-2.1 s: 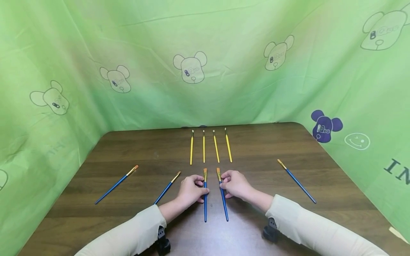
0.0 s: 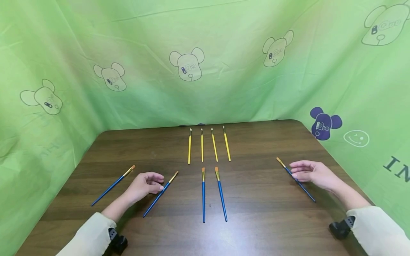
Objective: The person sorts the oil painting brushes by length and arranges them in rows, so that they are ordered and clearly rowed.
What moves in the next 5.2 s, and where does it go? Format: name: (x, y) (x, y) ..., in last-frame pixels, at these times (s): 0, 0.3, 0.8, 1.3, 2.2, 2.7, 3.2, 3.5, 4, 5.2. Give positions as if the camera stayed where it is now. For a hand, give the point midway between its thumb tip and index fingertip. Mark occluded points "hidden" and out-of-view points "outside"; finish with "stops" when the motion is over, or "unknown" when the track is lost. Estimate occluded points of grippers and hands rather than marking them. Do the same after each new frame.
blue-handled paintbrush: (161, 194) (161, 194) (161, 194) (161, 195) (160, 192) (166, 190) (175, 192) (178, 193) (183, 194) (187, 195)
blue-handled paintbrush: (296, 180) (296, 180) (295, 182) (299, 185) (299, 188) (289, 188) (267, 188) (253, 188) (240, 190) (237, 194)
left hand: (175, 183) (176, 184) (178, 185) (178, 186) (176, 183) (180, 181) (187, 183) (191, 183) (196, 185) (200, 187)
right hand: (302, 171) (304, 169) (301, 171) (300, 173) (299, 173) (289, 170) (271, 174) (261, 178) (249, 181) (245, 184)

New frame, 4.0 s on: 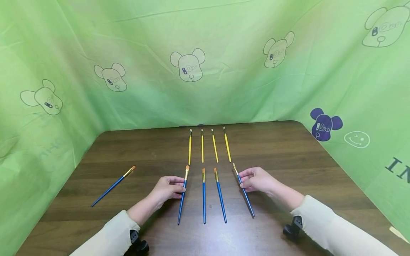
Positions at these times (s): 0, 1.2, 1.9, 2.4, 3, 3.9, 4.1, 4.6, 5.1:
left hand: (196, 185) (200, 187) (200, 188) (200, 187) (198, 185) (145, 166) (134, 170) (132, 177) (133, 179)

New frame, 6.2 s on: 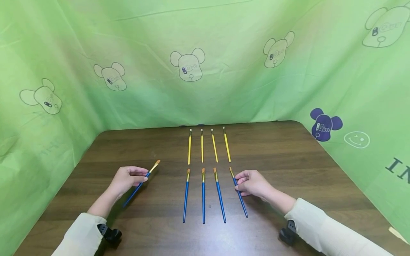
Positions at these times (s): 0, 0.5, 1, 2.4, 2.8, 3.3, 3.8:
blue-handled paintbrush: (142, 183) (157, 190) (162, 193) hidden (164, 195) stops
left hand: (158, 175) (172, 181) (177, 184) unknown

